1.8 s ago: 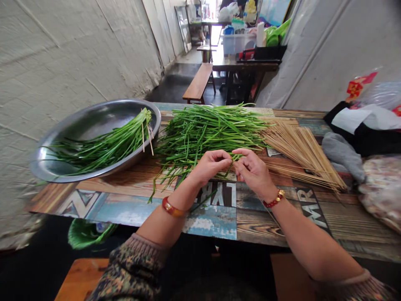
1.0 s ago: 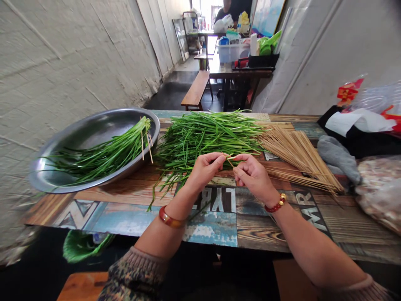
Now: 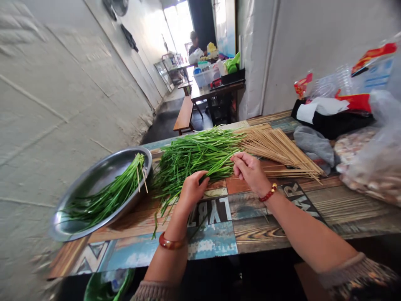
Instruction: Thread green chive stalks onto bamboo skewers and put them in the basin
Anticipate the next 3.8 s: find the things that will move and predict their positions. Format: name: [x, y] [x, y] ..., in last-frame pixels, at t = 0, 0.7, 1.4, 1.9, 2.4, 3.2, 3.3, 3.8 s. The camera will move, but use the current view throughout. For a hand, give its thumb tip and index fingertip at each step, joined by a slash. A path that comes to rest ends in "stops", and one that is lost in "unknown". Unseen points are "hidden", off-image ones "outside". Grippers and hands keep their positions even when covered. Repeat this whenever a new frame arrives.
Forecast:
bamboo skewer: [256, 188] [260, 209] [264, 228] [261, 221] [261, 210] [255, 208] [255, 208] [259, 211]
green chive stalk: [212, 170] [202, 191] [208, 211] [208, 207] [214, 196] [219, 192] stops
green chive stalk: hidden hidden hidden [184, 200] [202, 190] [205, 188] stops
left hand: [208, 178]/[209, 173] [156, 207]/[165, 196] [188, 194]/[191, 196] [203, 180]/[203, 178] [219, 174]/[220, 174] stops
right hand: [233, 157]/[231, 161] [230, 166]/[231, 170] [233, 194]/[233, 195] [231, 187]/[230, 189] [231, 182]/[228, 185] [229, 180]/[229, 181] [230, 180]/[229, 179] [231, 183]/[223, 175]

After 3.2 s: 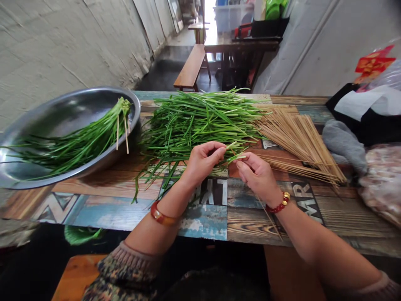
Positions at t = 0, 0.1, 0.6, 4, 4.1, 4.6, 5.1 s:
bamboo skewer: [261, 203] [261, 203] [263, 207] [258, 204] [257, 204] [260, 213] [270, 210]
green chive stalk: [204, 166] [203, 165] [205, 167] [205, 172] [205, 172] [214, 168] [217, 174]
left hand: [228, 150]/[229, 151] [228, 151]/[228, 152] [229, 153]/[227, 154] [234, 161]/[230, 170] [233, 161]/[228, 172] [218, 147]/[222, 148] [222, 159]/[226, 156]
right hand: [236, 163]/[234, 163] [237, 163]/[235, 160] [237, 167]/[228, 155] [236, 167]/[233, 153] [235, 166]/[233, 157] [235, 165]/[236, 160] [240, 172]/[238, 164]

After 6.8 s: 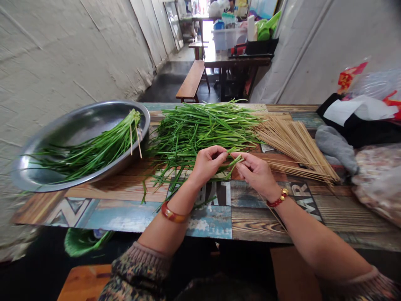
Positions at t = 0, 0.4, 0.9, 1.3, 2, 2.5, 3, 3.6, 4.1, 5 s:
left hand: [228, 155]/[229, 157] [229, 155]/[230, 156] [230, 156]/[230, 158] [229, 153]/[229, 154] [229, 154]/[228, 157] [229, 156]/[229, 159] [227, 156]/[229, 161] [233, 158]/[235, 159] [229, 155]/[227, 159] [234, 162]/[230, 170]
right hand: [236, 165]/[230, 156] [237, 165]/[229, 154] [237, 165]/[230, 156] [238, 165]/[231, 156] [237, 166]/[231, 156] [237, 166]/[230, 156] [237, 165]/[232, 156] [237, 165]/[237, 144] [237, 167]/[238, 174] [235, 165]/[237, 173]

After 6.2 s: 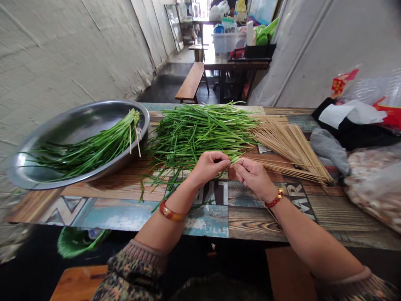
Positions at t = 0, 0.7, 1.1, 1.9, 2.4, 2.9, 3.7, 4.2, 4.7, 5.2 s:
green chive stalk: [209, 171] [216, 172] [217, 173] hidden hidden hidden hidden hidden hidden hidden
left hand: [232, 163]/[231, 168] [219, 152]/[223, 151] [221, 161]/[224, 157] [223, 157]/[225, 155] [225, 163]/[226, 162] [226, 151]/[223, 153] [226, 156]/[227, 156] [226, 151]/[225, 150] [228, 154]/[229, 154] [229, 154]/[229, 154]
right hand: [234, 164]/[231, 172] [235, 164]/[237, 167] [235, 164]/[237, 166] [235, 161]/[237, 162] [235, 163]/[235, 164] [238, 161]/[239, 162] [236, 160]/[231, 156] stops

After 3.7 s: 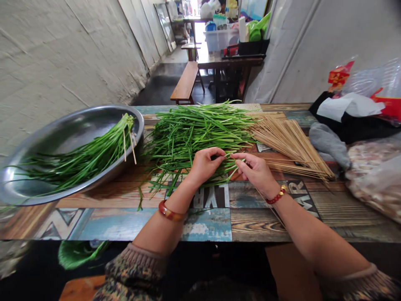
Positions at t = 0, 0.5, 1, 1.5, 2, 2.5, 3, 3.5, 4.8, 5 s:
right hand: [235, 161]/[231, 157] [235, 164]/[229, 159] [235, 164]/[228, 156] [236, 164]/[228, 156] [236, 164]/[228, 156] [236, 164]/[229, 156] [236, 165]/[229, 152] [236, 164]/[230, 153] [234, 163]/[234, 162] [235, 163]/[236, 171]

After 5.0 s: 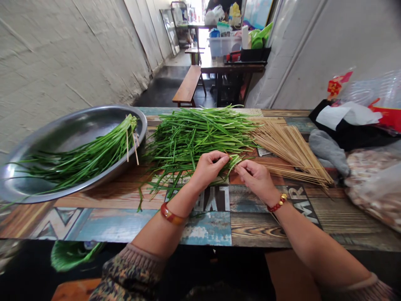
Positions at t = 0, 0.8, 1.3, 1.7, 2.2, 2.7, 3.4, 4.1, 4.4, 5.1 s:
bamboo skewer: [259, 200] [260, 200] [266, 202] [265, 210] [263, 206] [265, 199] [264, 199] stops
green chive stalk: [218, 178] [219, 179] [221, 182] [218, 190] [217, 186] [219, 177] [219, 177] [221, 179] stops
green chive stalk: [208, 171] [211, 173] [220, 177] [218, 186] [216, 182] hidden hidden hidden hidden hidden
left hand: [229, 158]/[231, 163] [232, 162]/[233, 169] [225, 157]/[227, 159] [229, 174]/[229, 171] [223, 160]/[224, 163] [223, 154]/[226, 153] [225, 153]/[227, 154] [230, 157]/[229, 160] [231, 157]/[229, 159] [232, 158]/[233, 159]
right hand: [236, 167]/[238, 174] [235, 168]/[238, 175] [240, 178]/[243, 184] [236, 192]/[244, 197] [236, 182]/[240, 189] [239, 168]/[239, 173] [237, 170]/[238, 176] [236, 170]/[232, 165] [239, 169]/[232, 163] [240, 168]/[232, 160]

